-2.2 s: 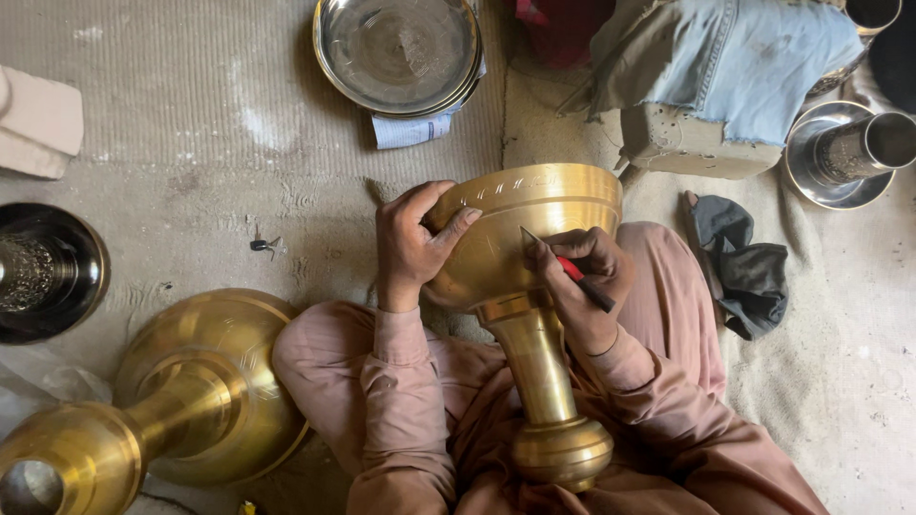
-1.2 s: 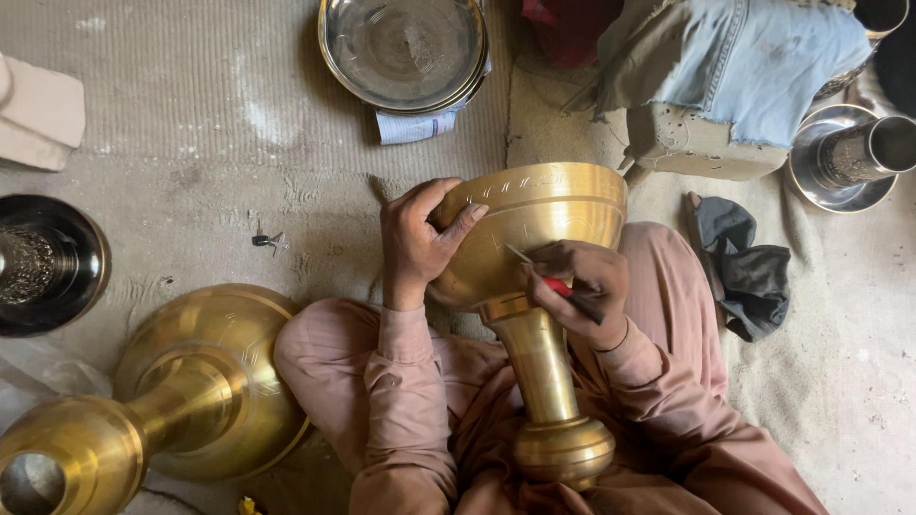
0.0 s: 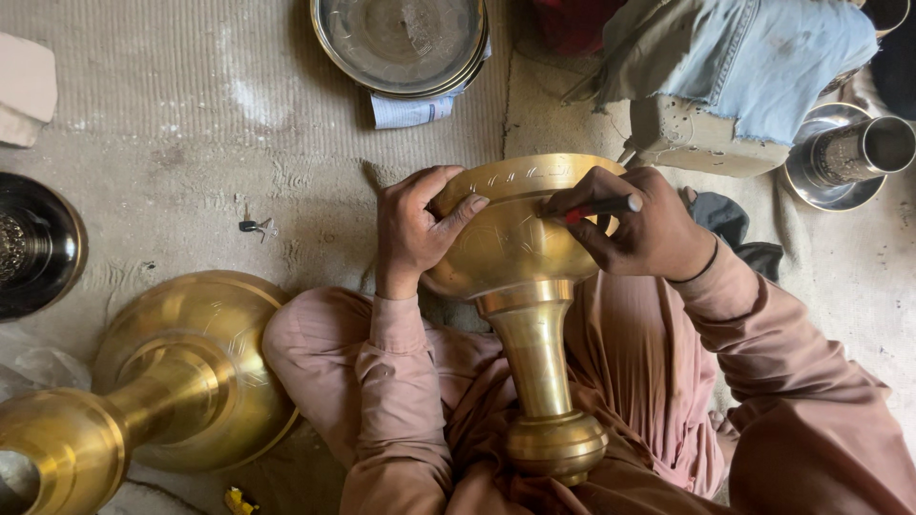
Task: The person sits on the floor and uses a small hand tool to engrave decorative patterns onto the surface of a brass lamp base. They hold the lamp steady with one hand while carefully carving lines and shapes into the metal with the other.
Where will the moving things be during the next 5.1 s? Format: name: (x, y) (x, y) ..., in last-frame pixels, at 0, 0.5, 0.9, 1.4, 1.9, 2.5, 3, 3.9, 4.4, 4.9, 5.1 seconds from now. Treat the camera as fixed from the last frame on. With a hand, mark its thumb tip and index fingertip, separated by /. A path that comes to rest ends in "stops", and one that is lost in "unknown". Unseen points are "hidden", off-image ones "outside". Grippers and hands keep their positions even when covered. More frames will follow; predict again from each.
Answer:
brass lamp base: (524, 278) (526, 278) (524, 275) (526, 275) (530, 279) (532, 277) (527, 277) (526, 293) (511, 319) (519, 354) (528, 349)
red and black engraving tool: (587, 212) (611, 231) (590, 220) (589, 215) (615, 231) (579, 270) (573, 268) (561, 287) (577, 514) (594, 509) outside
left hand: (486, 197)/(467, 173) (486, 199)/(466, 173) (487, 195)/(467, 173) (488, 197)/(470, 175) (490, 200)/(471, 177) (489, 194)/(468, 173) (487, 194)/(464, 171) (483, 199)/(463, 176) (459, 210)/(451, 191) (419, 217)/(404, 190) (415, 214)/(403, 187)
right hand: (575, 223)/(562, 209) (589, 238)/(582, 226) (563, 230)/(565, 217) (579, 227)/(566, 209) (595, 242)/(591, 228) (559, 253)/(570, 257) (551, 246)/(561, 258) (539, 275)/(549, 279) outside/(561, 499) (574, 493)/(587, 486) (586, 484)/(596, 487)

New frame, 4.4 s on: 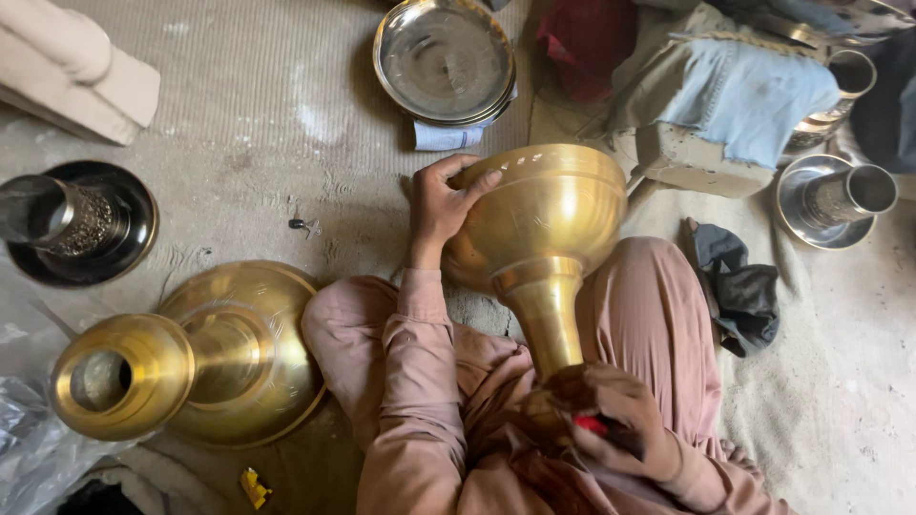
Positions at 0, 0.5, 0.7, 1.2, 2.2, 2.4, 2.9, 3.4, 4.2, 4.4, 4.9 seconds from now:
brass lamp base: (537, 260) (545, 277) (552, 273) (581, 293) (609, 267) (605, 258) (609, 216) (579, 196) stops
red and black engraving tool: (590, 425) (605, 398) (627, 414) (656, 436) (707, 358) (673, 343) (650, 232) (620, 206) (612, 206) stops
left hand: (499, 174)/(490, 167) (470, 169)/(458, 155) (469, 163)/(457, 152) (472, 186)/(475, 194) (703, 434)/(660, 351) (700, 425)/(667, 369) (712, 384)/(699, 330) (671, 311)/(659, 295) (673, 309)/(652, 295) (672, 311)/(651, 298) (668, 326)/(660, 296)
right hand: (574, 426)/(575, 413) (588, 388)/(599, 374) (598, 388)/(607, 388) (631, 425)/(641, 423) (679, 338)/(683, 340) (654, 322)/(659, 324) (627, 222)/(635, 220) (601, 195)/(606, 198) (590, 198)/(603, 202) (588, 200)/(596, 200) (594, 208)/(598, 203)

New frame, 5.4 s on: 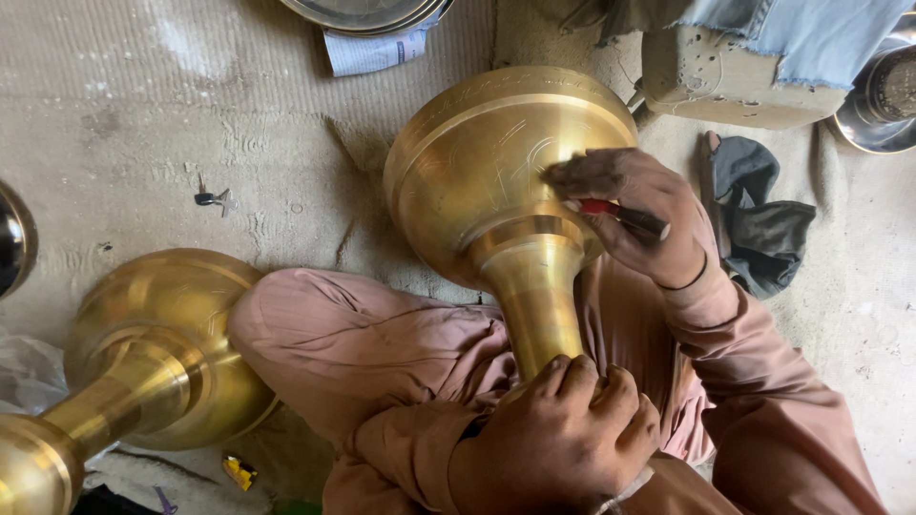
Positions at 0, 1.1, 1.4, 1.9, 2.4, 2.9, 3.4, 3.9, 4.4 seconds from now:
red and black engraving tool: (604, 209) (594, 188) (596, 187) (599, 195) (605, 204) (586, 208) (584, 196) (591, 205) (625, 210)
left hand: (642, 447)/(633, 401) (645, 447)/(631, 407) (652, 448)/(639, 404) (652, 453)/(640, 400) (652, 459)/(639, 400) (639, 480)/(627, 416) (641, 468)/(627, 407) (644, 466)/(631, 407) (644, 479)/(629, 410)

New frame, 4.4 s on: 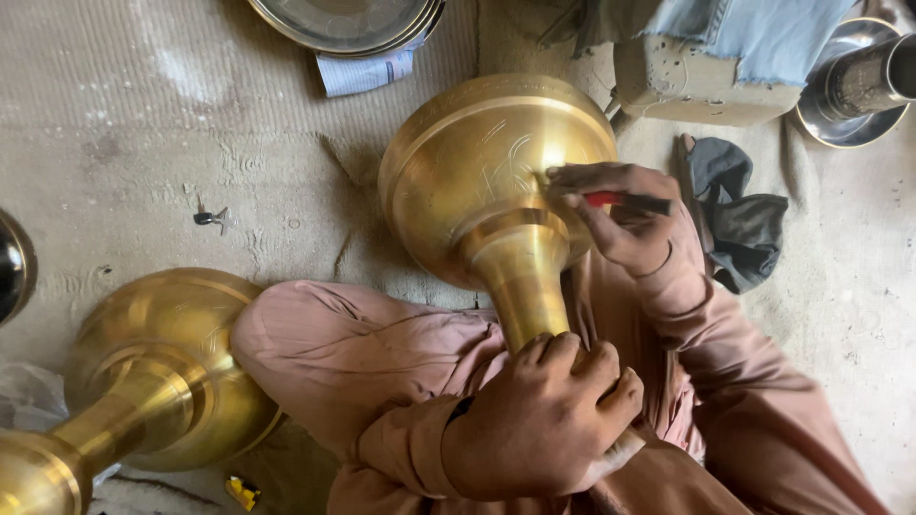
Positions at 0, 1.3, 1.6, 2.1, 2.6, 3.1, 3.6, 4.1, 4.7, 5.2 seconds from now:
brass lamp base: (510, 219) (513, 212) (512, 212) (516, 223) (533, 303) (562, 373) (564, 330) (564, 331) (548, 316) (544, 312)
red and black engraving tool: (607, 197) (573, 213) (568, 213) (570, 219) (564, 92) (671, 174) (682, 212) (630, 343) (613, 321) (609, 324)
left hand: (641, 442)/(622, 380) (644, 420)/(631, 369) (639, 421)/(627, 367) (645, 441)/(633, 384) outside/(675, 509) outside outside outside outside/(668, 498) outside/(666, 501)
right hand: (562, 193)/(571, 187) (540, 199)/(558, 207) (537, 213)/(549, 206) (546, 227)/(552, 218) (528, 93)/(544, 90) (632, 149)/(652, 158) (654, 177)/(661, 190) (602, 327)/(612, 324) (586, 303)/(596, 310) (577, 309)/(600, 317)

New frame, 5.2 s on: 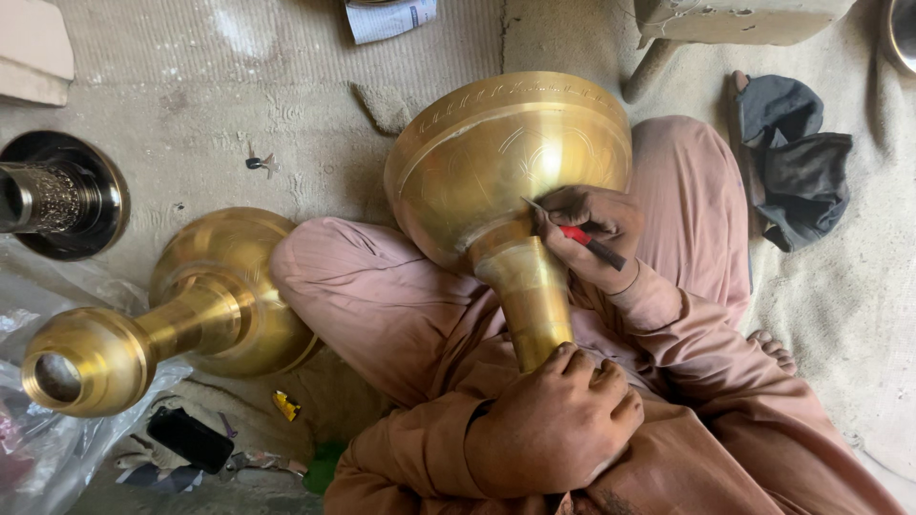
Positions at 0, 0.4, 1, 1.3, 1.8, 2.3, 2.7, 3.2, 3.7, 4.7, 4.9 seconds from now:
red and black engraving tool: (575, 235) (569, 238) (600, 208) (573, 223) (576, 209) (588, 219) (589, 233) (575, 214) (583, 221) (582, 230) (580, 229)
right hand: (543, 218)/(568, 229) (537, 234)/(554, 231) (573, 206)/(581, 192) (550, 215)/(544, 204) (555, 208)/(552, 196) (565, 217)/(563, 202) (567, 219)/(568, 213) (560, 211)/(549, 197) (561, 214)/(557, 196) (553, 216)/(569, 222) (550, 215)/(566, 221)

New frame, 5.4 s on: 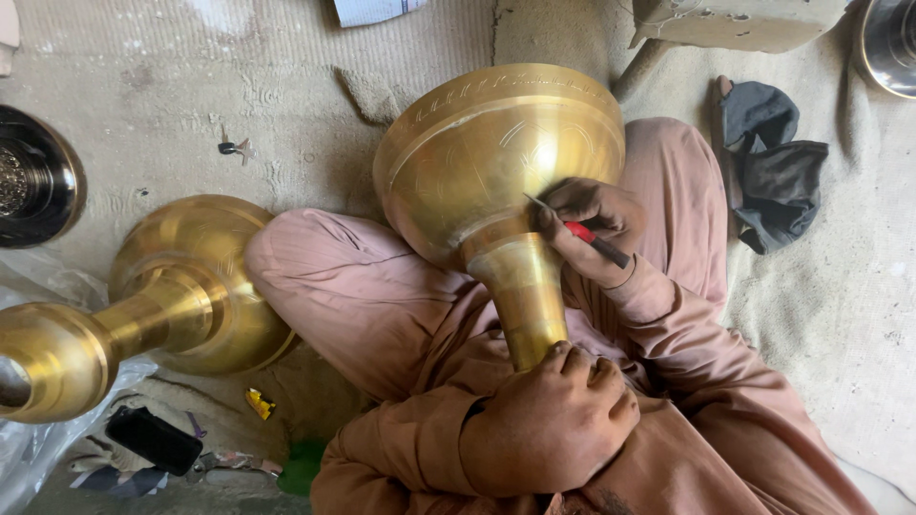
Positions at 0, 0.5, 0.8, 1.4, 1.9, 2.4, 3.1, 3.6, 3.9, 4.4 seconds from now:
brass lamp base: (508, 219) (501, 219) (501, 218) (499, 219) (504, 222) (515, 243) (513, 257) (500, 239) (499, 230) (498, 225)
red and black engraving tool: (580, 232) (572, 230) (575, 231) (568, 232) (570, 240) (598, 68) (650, 121) (558, 249) (555, 219) (548, 219)
left hand: (614, 428)/(613, 395) (609, 425)/(607, 392) (605, 428)/(605, 392) (603, 428)/(605, 392) (610, 431)/(612, 395) (628, 471)/(621, 428) (403, 172)/(403, 170) (417, 121)/(404, 133) (419, 113)/(408, 123) (419, 112)/(408, 124)
right hand: (545, 214)/(567, 221) (538, 214)/(563, 223) (541, 213)/(563, 222) (535, 211)/(559, 225) (536, 232)/(552, 235) (579, 64)/(605, 32) (627, 98)/(636, 112) (535, 229)/(550, 223) (531, 200)/(541, 207) (520, 202)/(540, 214)

